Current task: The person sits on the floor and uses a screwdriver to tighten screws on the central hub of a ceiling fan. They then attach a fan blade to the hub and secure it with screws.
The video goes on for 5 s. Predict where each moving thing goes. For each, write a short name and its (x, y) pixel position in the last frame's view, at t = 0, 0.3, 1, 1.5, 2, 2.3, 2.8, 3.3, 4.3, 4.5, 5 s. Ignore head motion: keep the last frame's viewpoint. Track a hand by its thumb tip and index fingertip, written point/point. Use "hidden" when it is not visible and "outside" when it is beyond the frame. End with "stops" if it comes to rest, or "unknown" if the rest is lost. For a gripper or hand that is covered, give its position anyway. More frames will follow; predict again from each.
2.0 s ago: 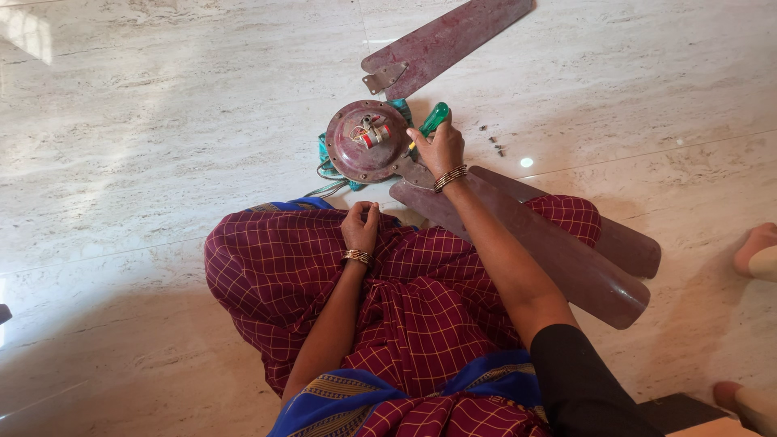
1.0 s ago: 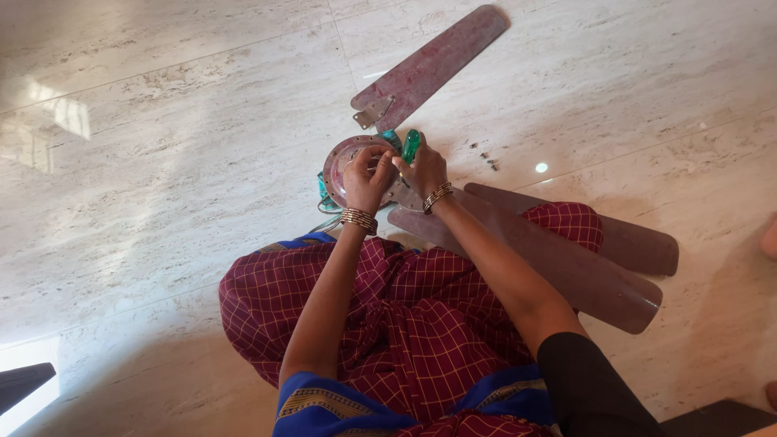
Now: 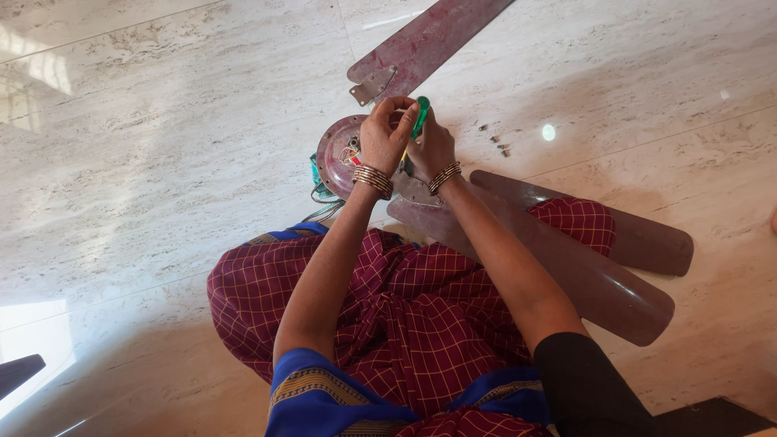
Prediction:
green-handled screwdriver: (415, 131) (414, 131) (434, 133) (416, 137) (414, 139) (415, 139) hidden hidden hidden hidden hidden
left hand: (416, 107)/(410, 105) (421, 94)/(415, 92) (410, 89)/(407, 87) (408, 93)/(405, 93) (409, 93)/(406, 93) (408, 95)/(405, 97) (418, 99)/(418, 108) (415, 107)/(410, 140) (414, 111)/(402, 142) (416, 116)/(403, 145) (407, 107)/(399, 139)
right hand: (400, 128)/(417, 106) (396, 127)/(413, 99) (418, 131)/(436, 118) (401, 137)/(417, 123) (398, 140)/(414, 126) (399, 139)/(415, 126) (396, 147)/(412, 118) (401, 166)/(408, 167) (399, 161)/(404, 160) (395, 161)/(402, 157) (399, 160)/(402, 151)

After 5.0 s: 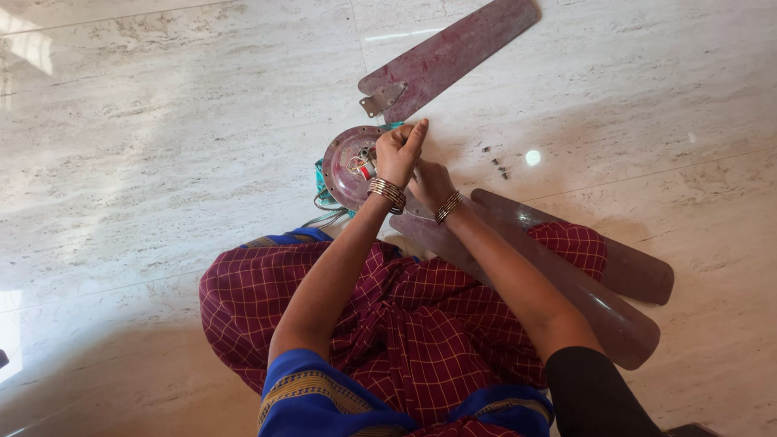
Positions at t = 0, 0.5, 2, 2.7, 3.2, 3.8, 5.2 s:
left hand: (423, 122)/(413, 152) (429, 127)/(411, 152) (401, 127)/(401, 157) (409, 149)/(399, 178) (417, 156)/(400, 182) (408, 145)/(404, 171) (413, 189)/(401, 205)
right hand: (405, 172)/(409, 164) (400, 174)/(409, 174) (396, 181)/(393, 156) (398, 191)/(402, 192) (397, 189)/(395, 182) (394, 187)/(396, 175) (387, 199)/(384, 191)

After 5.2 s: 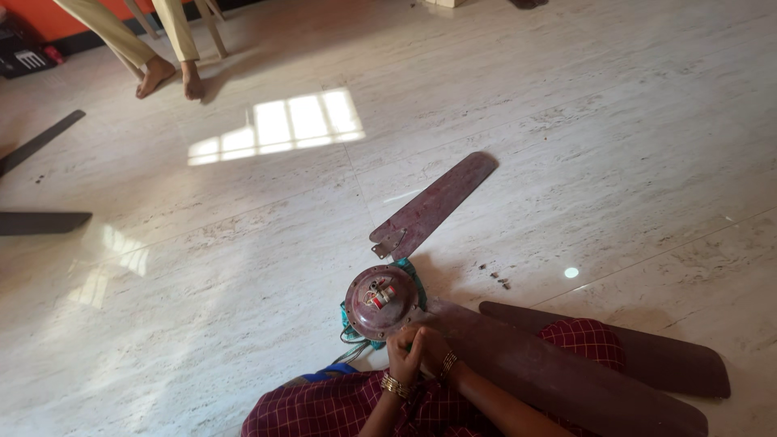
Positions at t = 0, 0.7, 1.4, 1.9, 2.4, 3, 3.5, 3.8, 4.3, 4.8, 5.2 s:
green-handled screwdriver: hidden (479, 262) (488, 273) (513, 263) (510, 270) stops
maroon fan blade with metal bracket: (630, 356) (630, 356) (630, 356) (630, 356) (630, 356) (630, 356) (636, 354) (638, 358) (650, 290) (482, 266) (352, 290)
left hand: (421, 329)/(415, 346) (325, 313)/(322, 314) (346, 336)/(343, 331) (352, 345)/(348, 337) (358, 350)/(349, 329) (358, 358)/(352, 333) (356, 355)/(351, 337) (355, 354)/(353, 337) (362, 354)/(362, 339) (377, 356)/(371, 341) (310, 354)/(329, 337)
right hand: (408, 343)/(405, 336) (486, 283)/(492, 278) (497, 296)/(503, 289) (517, 290)/(531, 282) (475, 299)/(487, 305) (535, 312)/(541, 308) (622, 343)/(616, 329) (634, 344)/(625, 337) (715, 282)/(721, 275) (593, 273)/(595, 263) (426, 287)/(428, 274)

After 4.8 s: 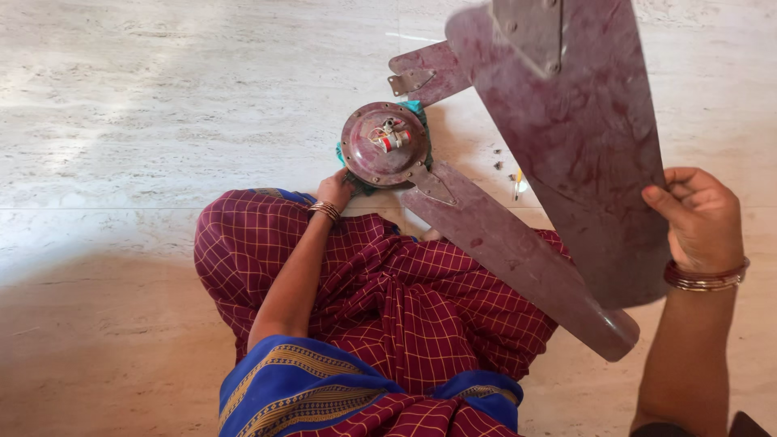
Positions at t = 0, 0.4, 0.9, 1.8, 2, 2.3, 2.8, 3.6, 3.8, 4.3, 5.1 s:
maroon fan motor hub with attached blade: (384, 143) (384, 143) (384, 143) (394, 143) (401, 143) (394, 141) (392, 150) (396, 147) stops
maroon fan blade with metal bracket: (577, 140) (485, 93) (296, 185) (277, 265) (283, 281) (288, 286) (299, 296) (315, 298) (316, 296) (311, 291) (309, 287)
left hand: (349, 182)/(347, 166) (303, 155)/(324, 144) (240, 210)/(247, 206) (213, 289)/(225, 281) (215, 294)/(221, 290) (224, 299)/(225, 295) (235, 302)/(236, 300) (256, 305)/(258, 302) (256, 306)/(257, 303) (256, 306)/(258, 304) (252, 298)/(257, 295)
right hand: (649, 194)/(658, 186) (485, 136)/(492, 121) (353, 211)/(342, 202) (449, 209)/(431, 210) (470, 193)/(460, 200) (477, 157)/(471, 165) (476, 139)/(476, 143) (473, 186)/(470, 191) (468, 195)/(464, 199) (461, 203)/(454, 211) (510, 159)/(511, 179)

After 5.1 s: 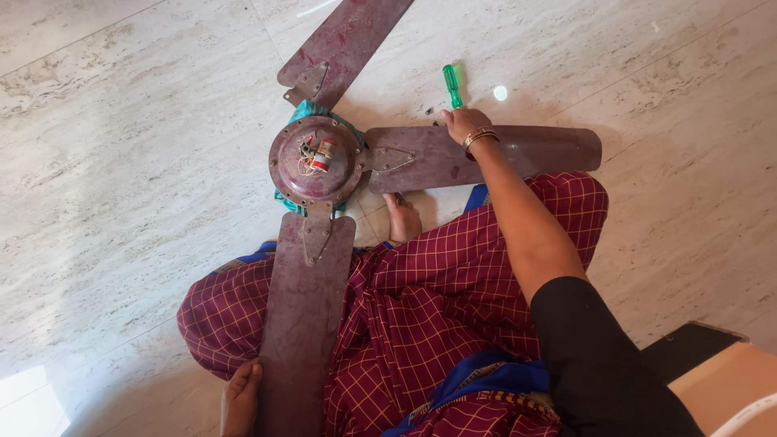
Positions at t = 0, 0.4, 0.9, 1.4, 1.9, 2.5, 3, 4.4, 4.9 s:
right hand: (443, 106)/(457, 123) (428, 120)/(445, 143) (442, 112)/(447, 142) (465, 88)/(454, 120) (456, 130)/(459, 122) (439, 138)/(453, 125) (453, 124)/(456, 113) (427, 114)/(430, 115) (440, 107)/(439, 116)

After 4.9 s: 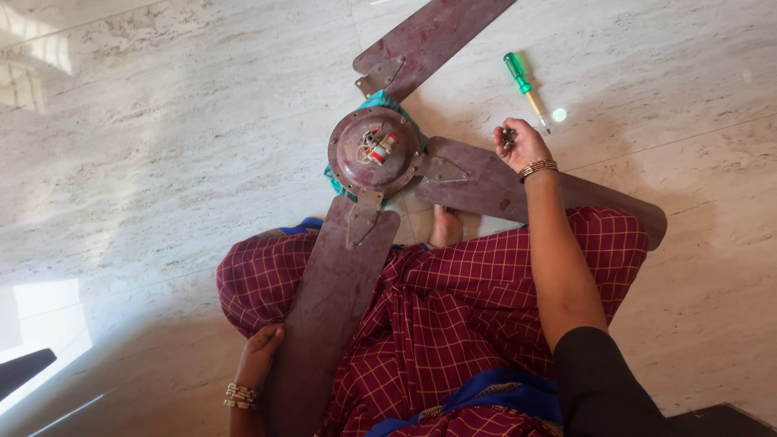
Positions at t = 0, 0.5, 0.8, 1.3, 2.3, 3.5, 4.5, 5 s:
maroon fan blade with metal bracket: (329, 323) (330, 324) (328, 327) (330, 324) (309, 324) (320, 292) (329, 294) (339, 293)
left hand: (280, 331)/(288, 329) (288, 330)/(295, 326) (286, 332)/(293, 328) (286, 330)/(293, 327) (264, 321)/(264, 319) (303, 232)/(299, 228) (315, 233)/(305, 232) (339, 218)/(328, 207)
right hand: (510, 118)/(507, 128) (495, 203)/(487, 210) (506, 177)/(504, 187) (505, 166)/(499, 173) (414, 197)/(405, 204) (400, 212)/(392, 219) (385, 209)/(388, 220) (385, 213)/(391, 226)

